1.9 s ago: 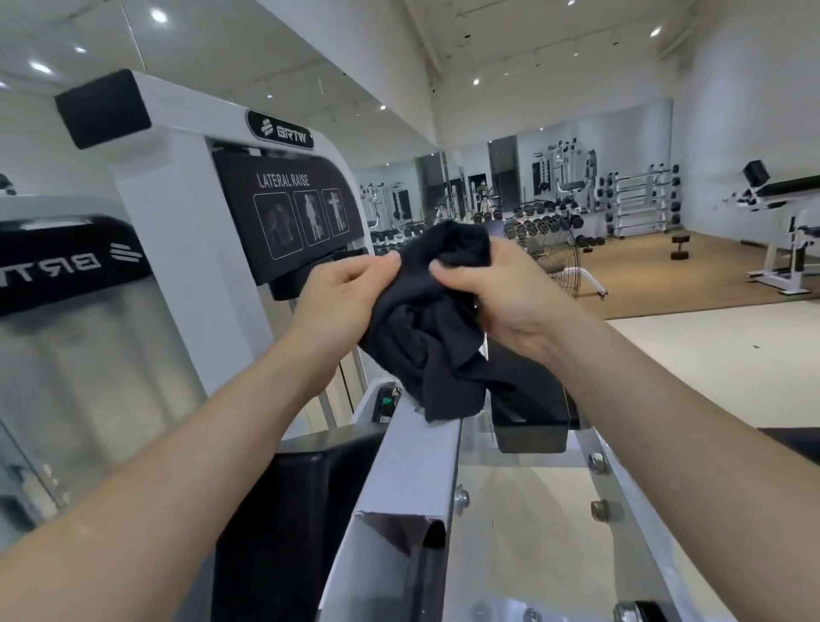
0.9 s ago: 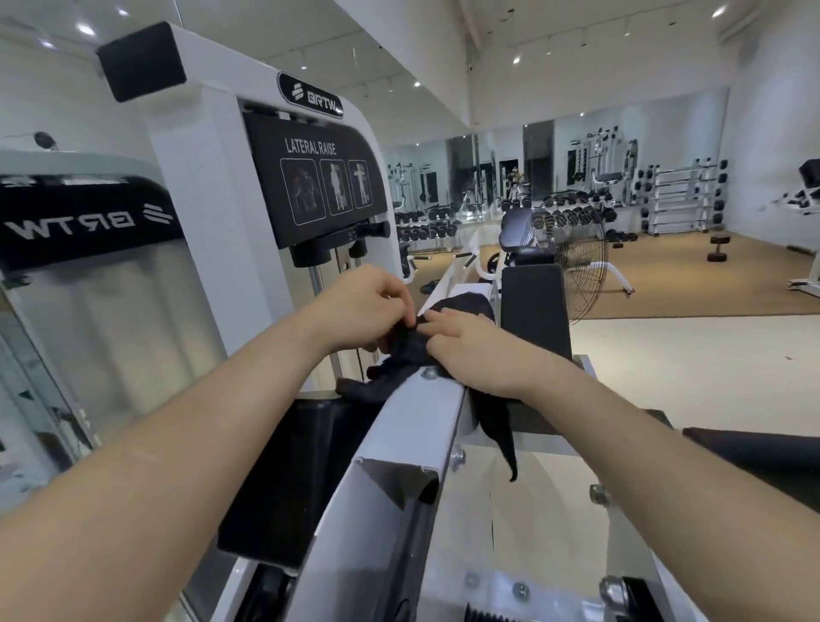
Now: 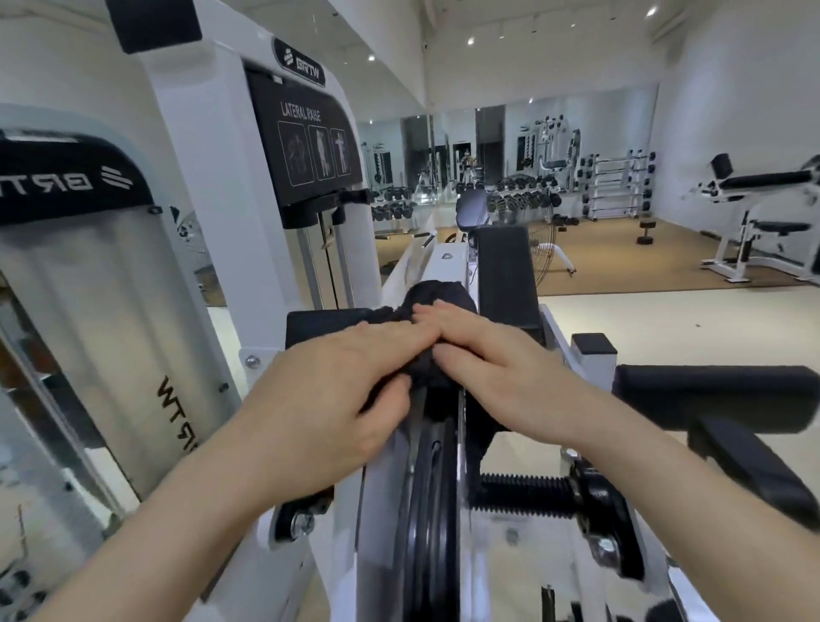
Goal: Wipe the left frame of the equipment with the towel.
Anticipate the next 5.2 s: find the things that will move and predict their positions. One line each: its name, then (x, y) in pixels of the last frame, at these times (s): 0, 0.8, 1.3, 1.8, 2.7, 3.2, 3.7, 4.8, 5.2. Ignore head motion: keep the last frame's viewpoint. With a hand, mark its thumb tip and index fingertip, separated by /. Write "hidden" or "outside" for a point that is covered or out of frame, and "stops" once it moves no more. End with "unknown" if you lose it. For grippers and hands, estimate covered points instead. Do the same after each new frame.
black towel: (429, 340) (358, 528) outside outside outside (316, 611) outside (315, 556) (410, 483)
left hand: (411, 376)/(450, 339) (304, 525)/(352, 481) outside/(353, 555) (331, 547)/(325, 528) outside (321, 570)/(324, 522) (383, 597)/(389, 558) (319, 495)/(340, 418) (383, 480)/(414, 477)
right hand: (434, 342)/(400, 309) (313, 462)/(382, 471) outside/(373, 586) outside/(363, 577) outside (327, 533)/(345, 551) (351, 561)/(370, 533) (360, 513)/(309, 421) (416, 531)/(427, 497)

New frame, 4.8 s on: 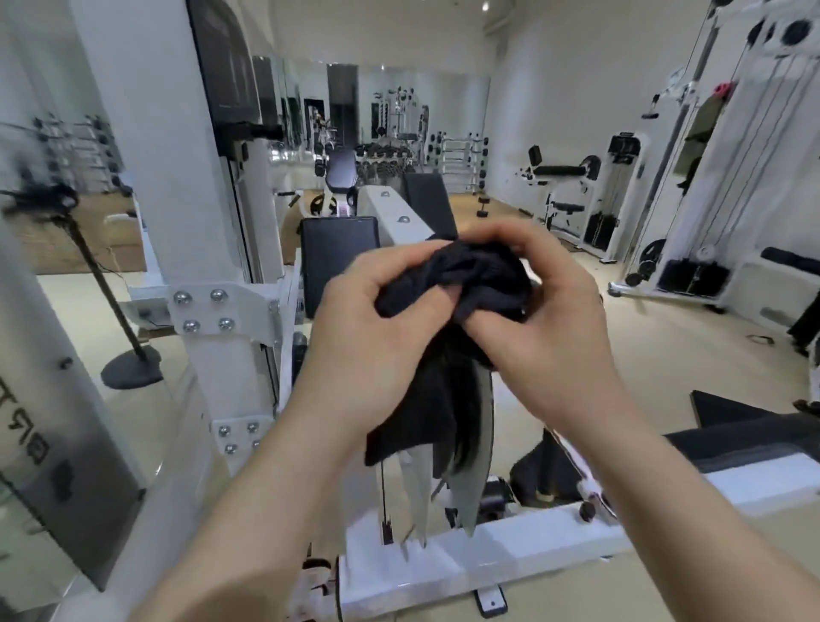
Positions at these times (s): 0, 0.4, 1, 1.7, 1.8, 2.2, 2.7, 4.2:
black towel: (446, 327) (454, 313) (460, 436) (445, 500) (447, 505) (443, 551) (458, 526) (351, 433)
left hand: (451, 287)/(457, 242) (443, 308)/(447, 316) (425, 466)/(432, 461) (429, 537)/(424, 522) (433, 534)/(420, 536) (430, 575)/(433, 576) (431, 523)/(429, 467) (308, 449)/(337, 433)
right hand: (462, 305)/(457, 235) (469, 333)/(458, 325) (487, 449)/(484, 444) (445, 531)/(447, 557) (448, 543)/(456, 566) (446, 526)/(484, 568) (476, 493)/(504, 497) (341, 482)/(361, 433)

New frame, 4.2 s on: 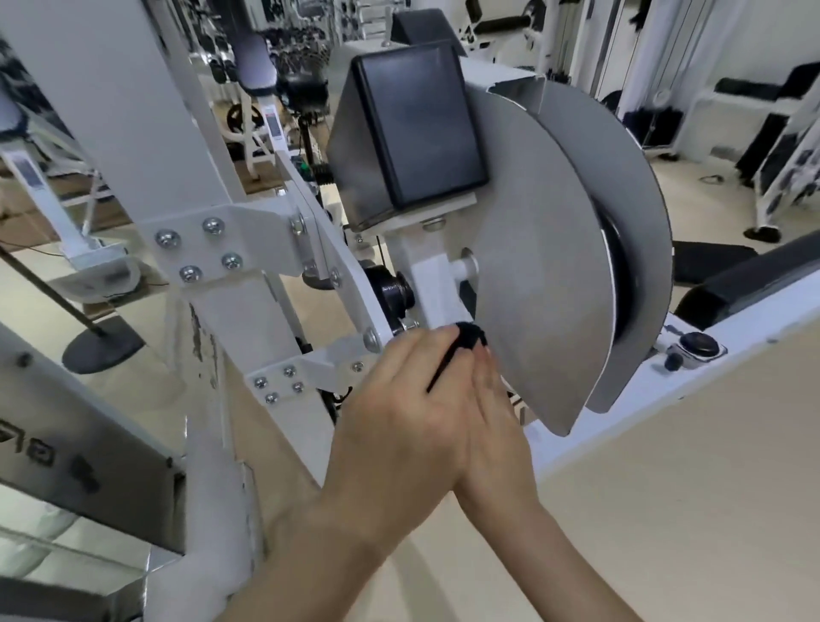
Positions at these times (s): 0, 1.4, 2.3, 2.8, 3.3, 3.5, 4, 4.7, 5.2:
black towel: (459, 346) (494, 452) (534, 454) (601, 414) (470, 444) (461, 474) (462, 496) (473, 475) (470, 472)
left hand: (441, 373)/(459, 348) (470, 448)/(489, 434) (504, 520)/(519, 467) (582, 494)/(582, 419) (444, 472)/(453, 453) (444, 474)/(455, 466) (431, 502)/(428, 520) (446, 514)/(460, 480) (464, 501)/(471, 492)
right hand: (447, 399)/(455, 344) (513, 493)/(513, 438) (555, 478)/(542, 430) (611, 437)/(614, 382) (489, 480)/(471, 412) (501, 522)/(457, 456) (484, 549)/(459, 510) (486, 520)/(462, 465) (499, 544)/(476, 470)

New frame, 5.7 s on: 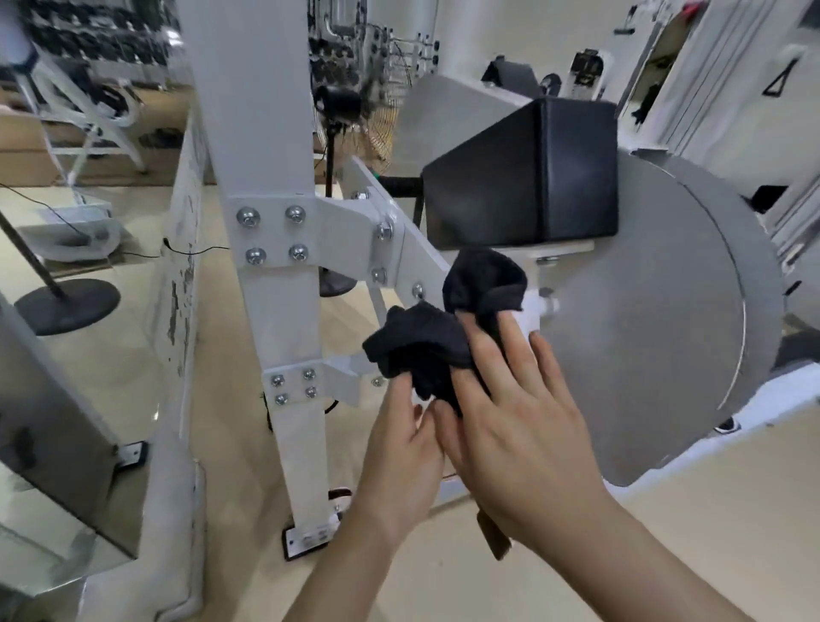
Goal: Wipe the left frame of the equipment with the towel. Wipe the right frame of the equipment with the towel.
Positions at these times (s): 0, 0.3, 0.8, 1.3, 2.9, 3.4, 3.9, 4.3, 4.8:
black towel: (448, 327) (392, 274) (437, 281) (463, 332) (354, 168) (367, 177) (349, 179) (338, 207) (301, 203)
left hand: (445, 394)/(456, 370) (424, 336)/(429, 303) (420, 296)/(434, 287) (443, 345)/(446, 342) (320, 208)/(337, 195) (331, 240)/(369, 191) (309, 217)/(318, 224) (287, 208)/(309, 181) (264, 189)/(277, 174)
right hand: (450, 396)/(454, 353) (402, 284)/(421, 274) (444, 333)/(450, 281) (471, 371)/(472, 336) (356, 174)/(359, 182) (363, 204)/(364, 190) (342, 207)/(346, 191) (301, 225)/(322, 200) (260, 236)/(256, 194)

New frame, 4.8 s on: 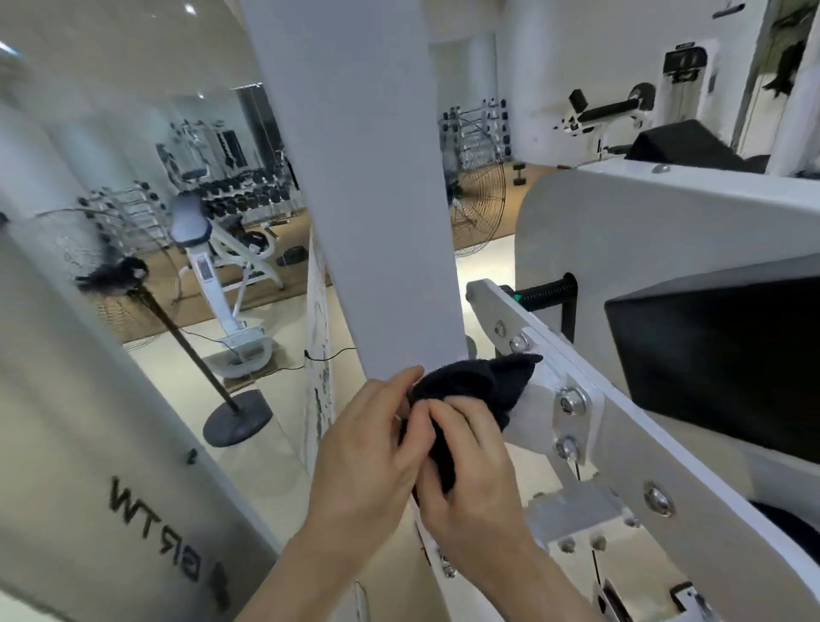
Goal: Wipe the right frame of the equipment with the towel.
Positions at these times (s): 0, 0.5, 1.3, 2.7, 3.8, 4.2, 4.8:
black towel: (468, 398) (417, 342) outside (424, 364) (368, 361) (329, 220) (311, 64)
left hand: (429, 402)/(434, 367) (386, 360)/(390, 289) outside (378, 410)/(406, 373) (343, 287)/(311, 239) (355, 222)/(261, 147) (328, 41)/outside
right hand: (423, 440)/(415, 397) (404, 333)/(399, 306) outside (435, 389)/(420, 354) (422, 345)/(379, 308) (357, 294)/(357, 213) (317, 133)/(360, 17)

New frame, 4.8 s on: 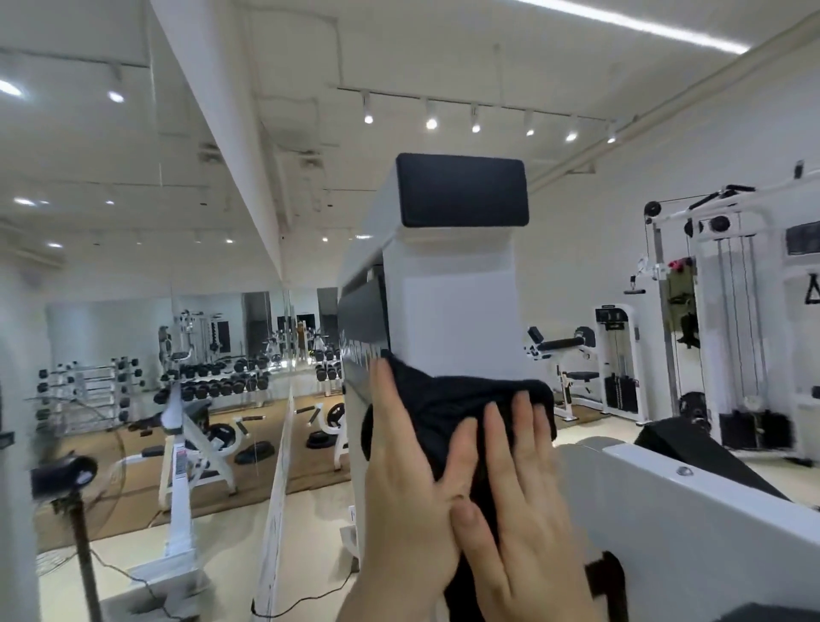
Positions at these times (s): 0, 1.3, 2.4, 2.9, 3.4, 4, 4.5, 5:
black towel: (459, 430) outside outside outside outside outside outside outside
left hand: (479, 421)/(389, 340) outside outside outside outside outside outside outside
right hand: (461, 485)/(491, 396) outside outside outside outside outside outside outside

